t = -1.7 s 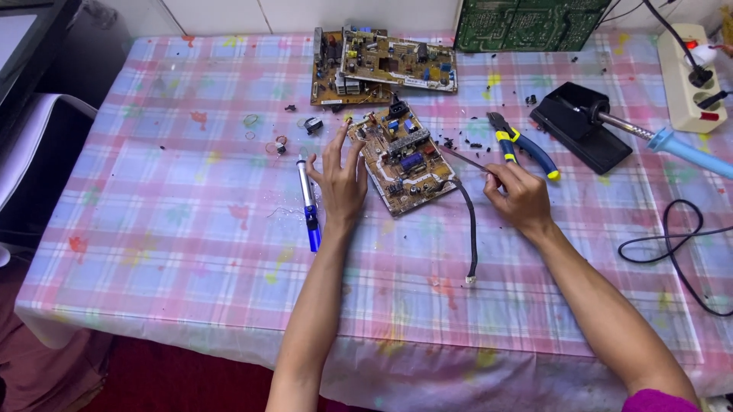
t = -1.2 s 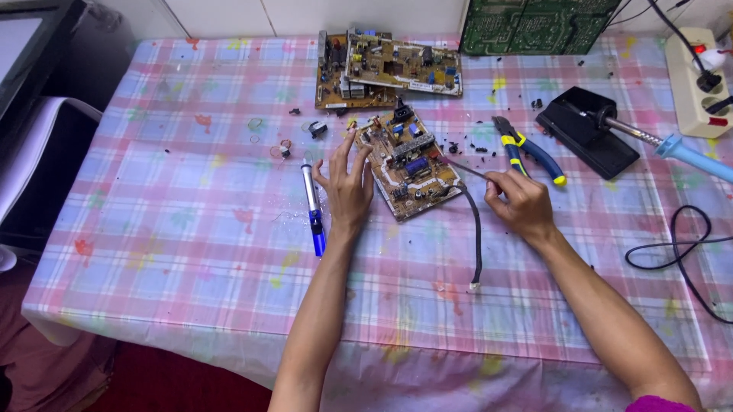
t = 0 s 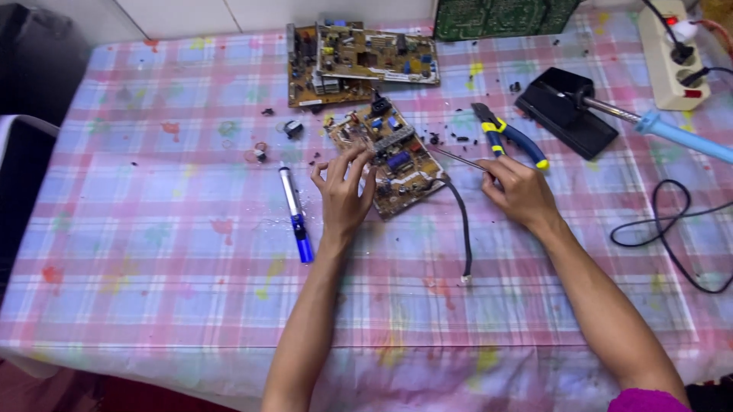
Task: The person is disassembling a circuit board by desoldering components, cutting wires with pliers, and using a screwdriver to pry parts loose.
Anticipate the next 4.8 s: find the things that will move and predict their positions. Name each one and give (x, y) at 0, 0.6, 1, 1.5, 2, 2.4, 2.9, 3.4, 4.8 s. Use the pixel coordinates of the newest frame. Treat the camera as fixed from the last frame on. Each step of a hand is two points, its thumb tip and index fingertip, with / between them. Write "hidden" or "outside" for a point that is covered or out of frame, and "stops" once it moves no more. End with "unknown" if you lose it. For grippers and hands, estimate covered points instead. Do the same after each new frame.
yellow-handled screwdriver: (481, 167) (473, 175) (470, 179) (466, 180) (472, 181) (475, 188) (475, 207) (467, 210) (457, 218)
left hand: (374, 169)/(373, 158) (386, 185)/(381, 167) (385, 185)/(379, 169) (384, 185)/(379, 169) (402, 206)/(392, 175) (401, 212)/(392, 175) (400, 210)/(393, 182) (400, 211)/(389, 172) (399, 210)/(384, 176)
right hand: (482, 173)/(476, 166) (479, 183)/(465, 169) (477, 186)/(464, 176) (475, 188)/(464, 178) (477, 186)/(469, 180) (476, 193)/(465, 181) (483, 212)/(467, 206) (476, 218)/(465, 213) (470, 224)/(460, 219)

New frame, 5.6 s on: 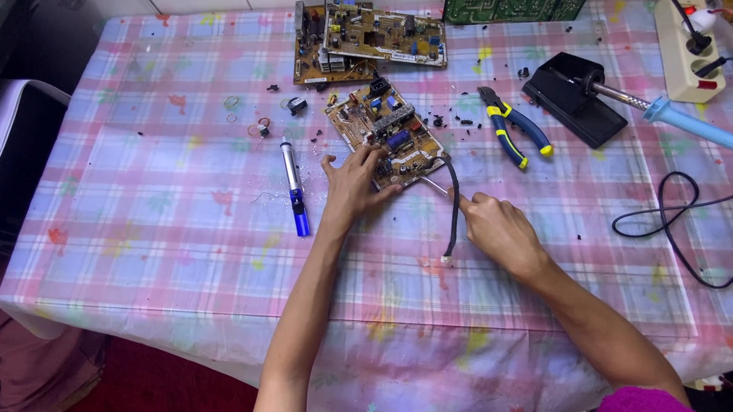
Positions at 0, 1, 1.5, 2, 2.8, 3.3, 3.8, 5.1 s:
yellow-handled screwdriver: (457, 199) (462, 199) (465, 200) (462, 197) (455, 194) (469, 180) (471, 184) (459, 201)
right hand: (468, 210)/(456, 201) (462, 199)/(450, 191) (462, 199)/(448, 188) (459, 207)/(449, 191) (455, 198)/(452, 195) (482, 192)/(471, 184) (495, 196)/(472, 181) (468, 216)/(460, 206)

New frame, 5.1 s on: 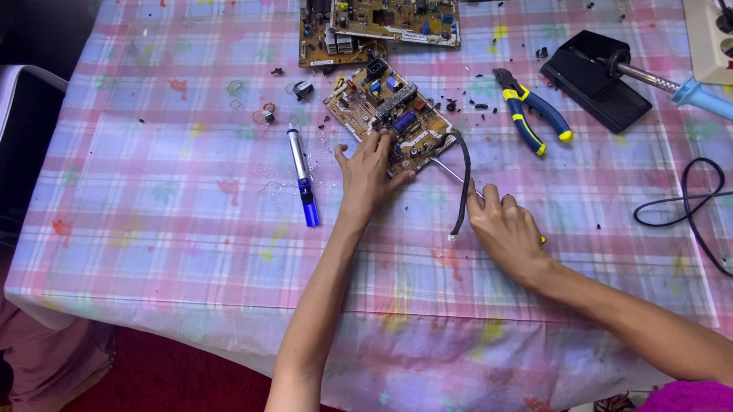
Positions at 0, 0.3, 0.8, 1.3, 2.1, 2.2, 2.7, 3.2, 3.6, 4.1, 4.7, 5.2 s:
brown circuit board with black cable: (391, 117) (389, 118) (388, 118) (385, 119) (380, 118) (380, 118) (380, 119) (381, 119) (379, 120) stops
yellow-handled screwdriver: (473, 190) (469, 185) (473, 187) (480, 181) (477, 176) (476, 176) (477, 170) (480, 174) (478, 171) (486, 177) (479, 178) (479, 183)
right hand: (483, 206)/(473, 195) (483, 200)/(472, 195) (477, 191)/(464, 183) (485, 187)/(473, 184) (487, 193)/(481, 193) (488, 194)/(482, 196) (489, 184)/(481, 182) (488, 188)/(481, 187) (495, 186)/(486, 187) (501, 186)/(494, 186) (491, 189)/(482, 192) (484, 188)/(474, 179)

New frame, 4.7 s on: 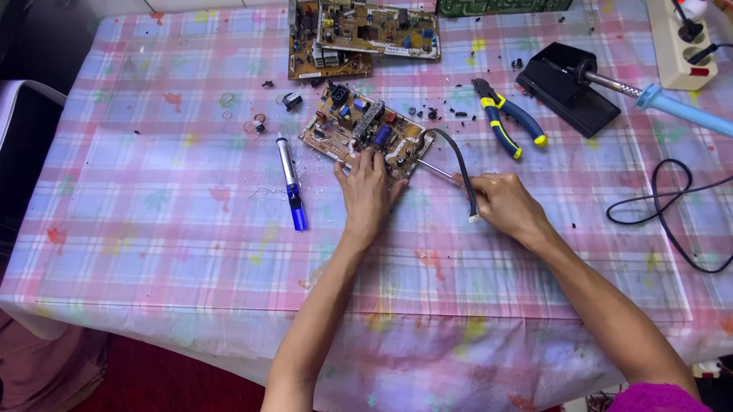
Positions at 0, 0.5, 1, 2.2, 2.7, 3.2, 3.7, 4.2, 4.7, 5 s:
right hand: (471, 192)/(462, 195) (465, 191)/(455, 183) (463, 190)/(452, 181) (478, 185)/(467, 176) (477, 182)/(469, 178) (463, 182)/(457, 180) (479, 183)/(468, 176) (459, 184)/(452, 185) (466, 186)/(462, 176) (473, 180)/(467, 173)

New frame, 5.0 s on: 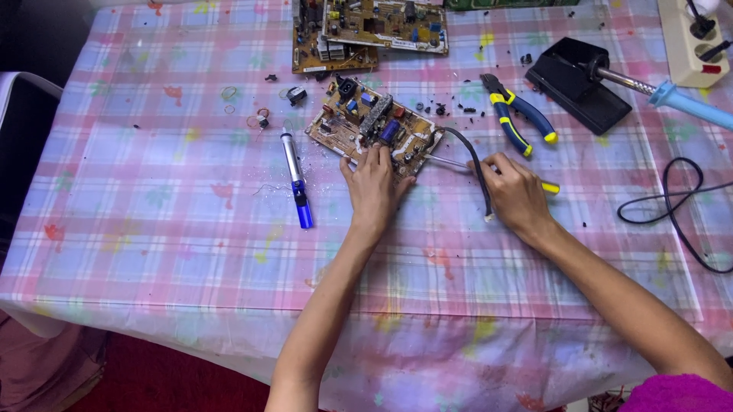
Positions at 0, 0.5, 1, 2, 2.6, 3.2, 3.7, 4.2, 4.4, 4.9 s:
yellow-handled screwdriver: (476, 168) (467, 177) (474, 173) (483, 162) (497, 154) (497, 154) (497, 154) (505, 158) (496, 148) (512, 152)
right hand: (482, 177)/(476, 170) (468, 183)/(465, 180) (471, 178)/(469, 178) (486, 166)/(483, 165) (484, 120)/(474, 115) (417, 155)/(429, 134) (423, 158)/(425, 136) (502, 142)/(503, 137) (492, 155)/(494, 147) (503, 152)/(504, 147)

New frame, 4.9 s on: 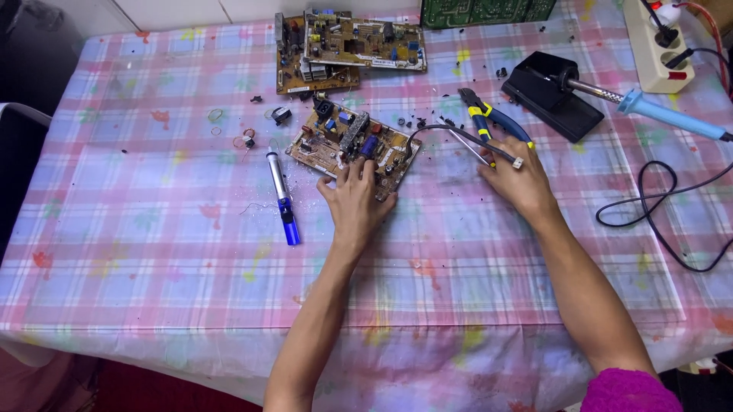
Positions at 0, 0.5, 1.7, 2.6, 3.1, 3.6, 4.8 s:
yellow-handled screwdriver: (487, 162) (486, 143) (469, 178) (447, 176) (447, 189) (452, 191) (460, 179)
left hand: (394, 197)/(374, 170) (394, 182)/(366, 155) (394, 194)/(375, 164) (394, 194)/(377, 144) (394, 192)/(377, 141) (395, 193)/(363, 146) (388, 195)/(367, 150)
right hand: (484, 162)/(485, 157) (480, 160)/(485, 154) (474, 183)/(462, 178) (463, 190)/(445, 184) (450, 191)/(440, 186) (464, 193)/(456, 186) (471, 182)/(465, 178)

